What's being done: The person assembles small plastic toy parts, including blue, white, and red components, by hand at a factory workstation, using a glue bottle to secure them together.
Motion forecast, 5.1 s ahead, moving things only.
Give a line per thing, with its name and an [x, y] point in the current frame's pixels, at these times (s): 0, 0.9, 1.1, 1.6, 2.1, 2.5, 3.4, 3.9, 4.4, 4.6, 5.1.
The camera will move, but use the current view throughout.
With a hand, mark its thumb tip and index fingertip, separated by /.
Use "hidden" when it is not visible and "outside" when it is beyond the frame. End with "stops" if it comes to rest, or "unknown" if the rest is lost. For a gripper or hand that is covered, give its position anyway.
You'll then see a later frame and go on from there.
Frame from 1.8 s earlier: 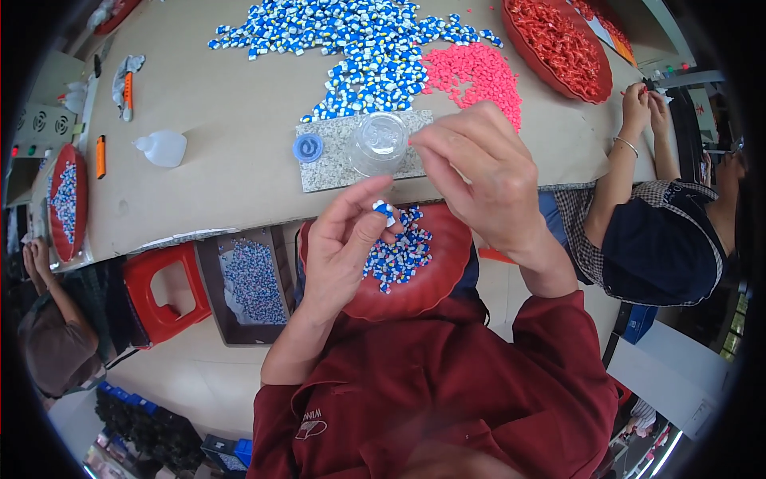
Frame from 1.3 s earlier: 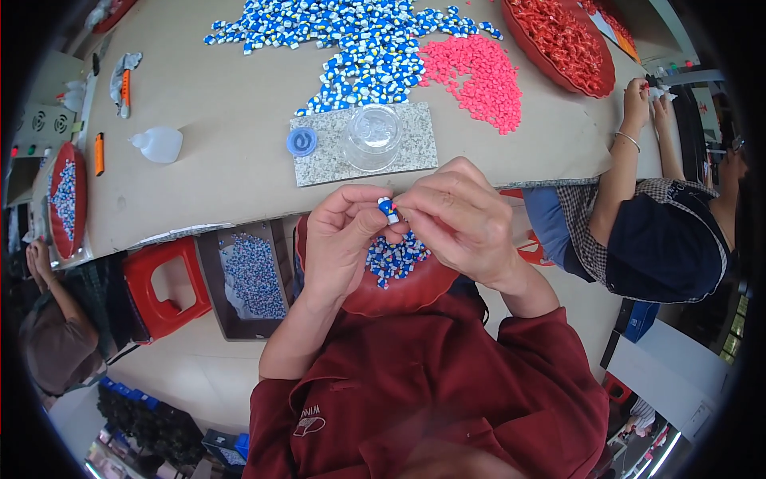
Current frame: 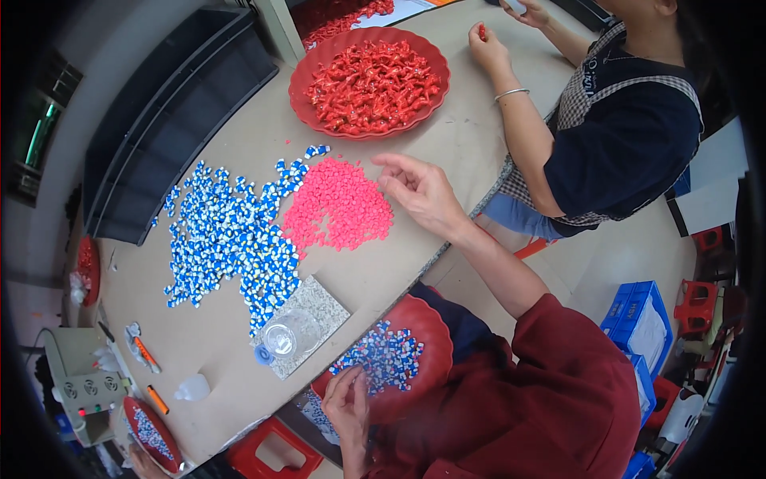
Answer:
handful of blue and white toy figures: hidden hidden hidden hidden hidden hidden [188, 310] [244, 400] [338, 397] [346, 384] hidden
left hand: [361, 375]/[358, 367] [245, 410]/[248, 401] [183, 316]/[171, 304] [220, 303]/[206, 284] [220, 246]/[210, 225] [230, 291]/[219, 273] [160, 299]/[173, 279] [229, 408]/[238, 384] [331, 399]/[324, 367] [342, 387]/[337, 365] [355, 373]/[359, 356]
right hand: [385, 177]/[375, 161] [378, 188]/[377, 177] [378, 192]/[376, 184] [384, 182]/[380, 176] [383, 183]/[378, 176] [384, 184]/[380, 177] [386, 180]/[380, 175] [392, 169]/[388, 163] [396, 209]/[393, 202] [397, 230]/[394, 222] [397, 235]/[391, 227]

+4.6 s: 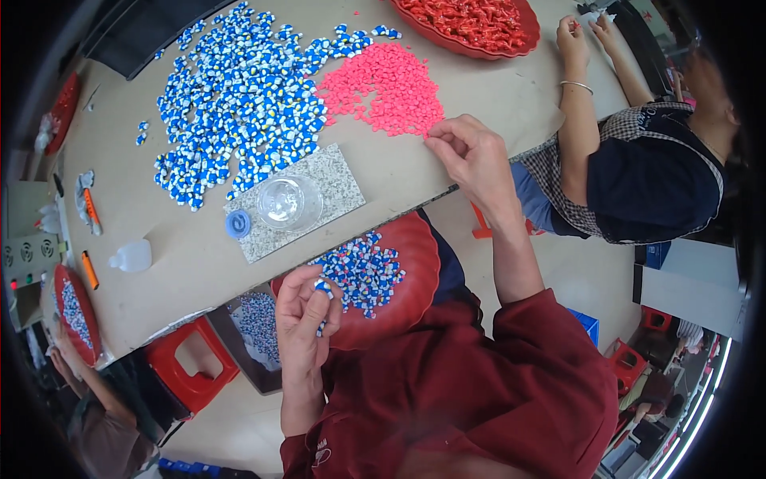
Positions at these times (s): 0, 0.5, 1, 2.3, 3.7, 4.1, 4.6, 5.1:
handful of blue and white toy figures: [323, 290] hidden hidden [334, 254] [323, 287] [320, 281] hidden hidden
tiny pink plastic piece: [426, 137] [421, 145] [381, 228] [329, 251] hidden hidden hidden hidden
left hand: [318, 292]/[318, 264] [336, 280]/[345, 260] [380, 249]/[377, 231] [324, 262]/[328, 233] [293, 265]/[335, 246] [317, 277]/[335, 252] [352, 255]/[356, 240] [354, 260]/[359, 247]
right hand: [434, 141]/[434, 133] [431, 146]/[429, 136] [390, 225]/[386, 219] [348, 244]/[331, 239] [421, 166]/[420, 161] [376, 226]/[358, 222] [368, 265]/[343, 246] [381, 255]/[360, 245]

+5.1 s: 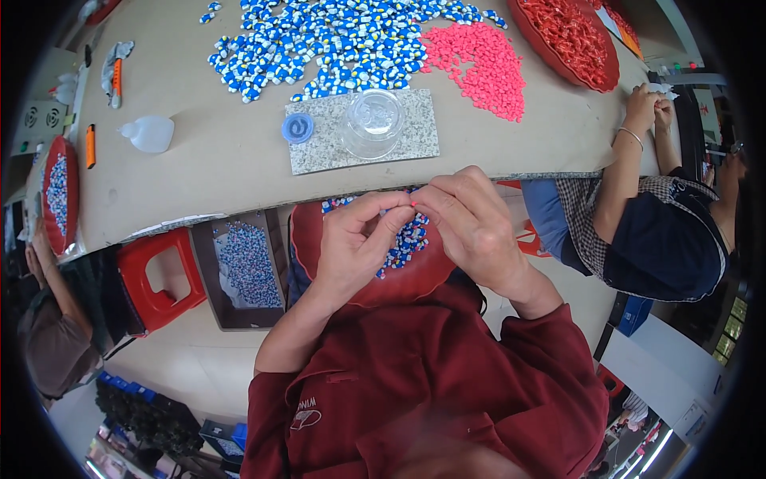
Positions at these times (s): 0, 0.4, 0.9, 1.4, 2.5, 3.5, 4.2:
handful of blue and white toy figures: hidden hidden [389, 195] [381, 188] [356, 243] [357, 230] [421, 207]
tiny pink plastic piece: [413, 204] [407, 166] [398, 111] [399, 185] hidden hidden hidden
left hand: [403, 209]/[411, 198] [405, 207]/[414, 192] [385, 203]/[396, 172] [384, 210]/[384, 169] [375, 253]/[373, 200] [341, 226]/[360, 212] [418, 189]/[429, 171]
right hand: [433, 213]/[424, 194] [426, 203]/[425, 190] [421, 129]/[409, 111] [416, 188]/[407, 177] [476, 116]/[476, 106] [465, 113]/[465, 103] [439, 176]/[436, 166]

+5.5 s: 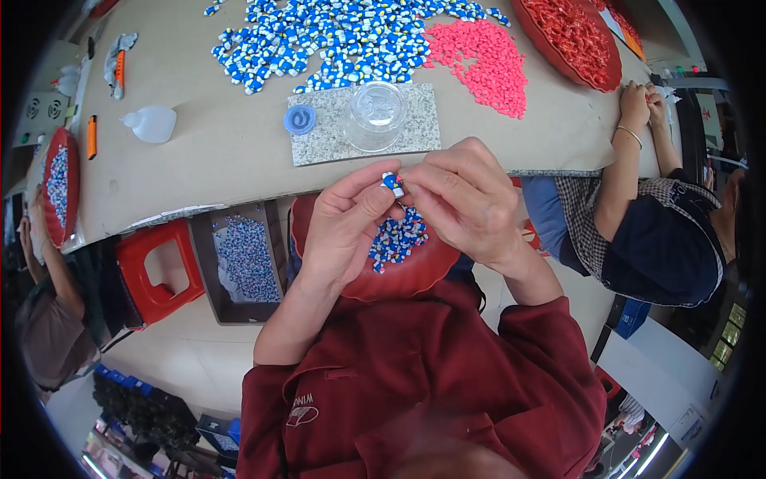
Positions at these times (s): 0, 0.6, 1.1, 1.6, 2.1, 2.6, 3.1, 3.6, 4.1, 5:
blue and white toy figure: hidden hidden hidden [252, 83] [261, 153] [322, 164] [382, 178] [384, 180] [386, 191] hidden
tiny pink plastic piece: hidden hidden hidden hidden hidden [406, 177] [404, 116] [393, 173] hidden hidden
left hand: [381, 192]/[393, 161] [363, 228]/[360, 205] [252, 127]/[252, 113] [250, 90]/[245, 78] [279, 154]/[278, 130] [398, 193]/[400, 174] [380, 186]/[386, 152] [372, 188]/[385, 152] [379, 197]/[389, 172] [249, 83]/[249, 69]
right hand: [415, 189]/[411, 173] [453, 148]/[449, 132] [480, 107]/[474, 99] [462, 121]/[464, 114] [463, 145]/[455, 141] [416, 183]/[410, 170] [419, 127]/[420, 116] [410, 179]/[405, 166] [410, 206]/[402, 181] [459, 121]/[459, 114]

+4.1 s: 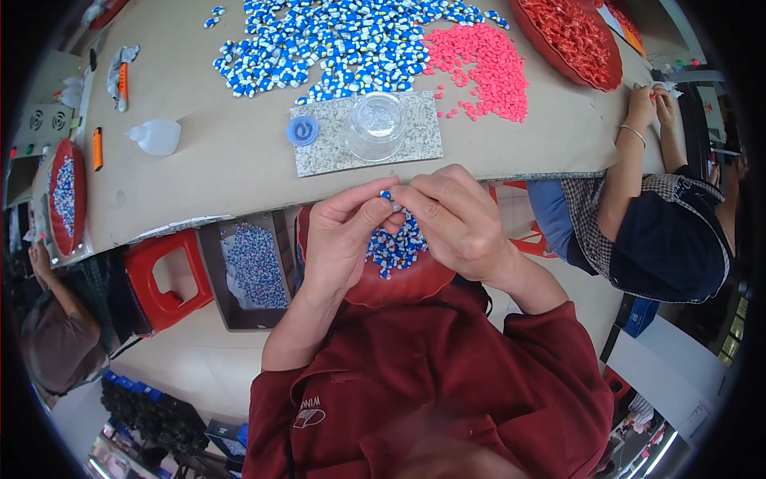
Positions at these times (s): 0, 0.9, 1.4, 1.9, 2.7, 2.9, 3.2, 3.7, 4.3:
blue and white toy figure: hidden [260, 89] [232, 132] [286, 152] [384, 193] [375, 190] [375, 191] [379, 192] [392, 191]
tiny pink plastic piece: hidden hidden hidden [426, 179] [414, 174] [411, 173] [406, 170] [412, 194] [414, 193]
left hand: [383, 205]/[392, 180] [251, 95]/[250, 81] [231, 141]/[240, 122] [408, 191]/[418, 170] [378, 202]/[383, 169] [366, 199]/[372, 168] [366, 202]/[373, 171] [376, 201]/[386, 175] [390, 202]/[398, 169]
right hand: [413, 213]/[404, 189] [460, 126]/[459, 119] [468, 138]/[472, 125] [435, 183]/[435, 169] [424, 138]/[413, 120] [422, 137]/[407, 120] [426, 171]/[420, 163] [421, 201]/[418, 190] [426, 196]/[419, 183]

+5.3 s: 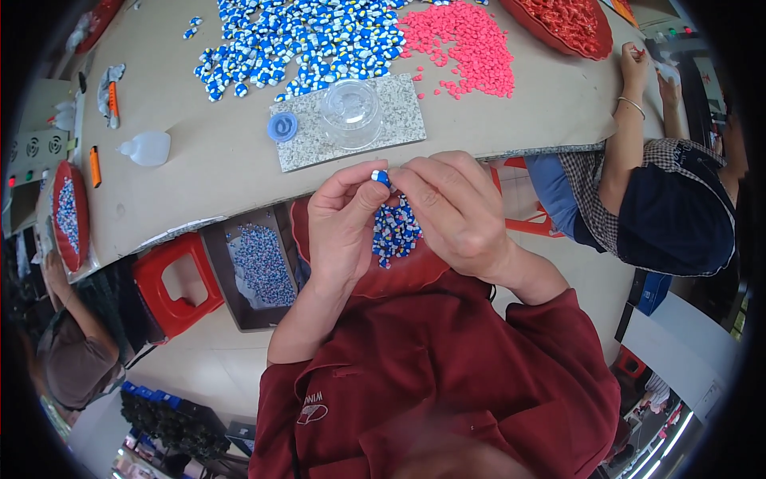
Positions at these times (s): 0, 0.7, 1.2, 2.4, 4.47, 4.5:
blue and white toy figure: hidden hidden [237, 90] [373, 175] hidden hidden
left hand: [375, 187]/[378, 157] [337, 208]/[336, 188] [239, 94]/[229, 86] [367, 182]/[375, 151] [214, 100]/[209, 92] [213, 103]/[210, 96]
right hand: [411, 194]/[404, 173] [430, 98]/[427, 93] [442, 101]/[440, 95] [396, 115]/[388, 103] [461, 101]/[460, 95] [462, 104]/[461, 97]

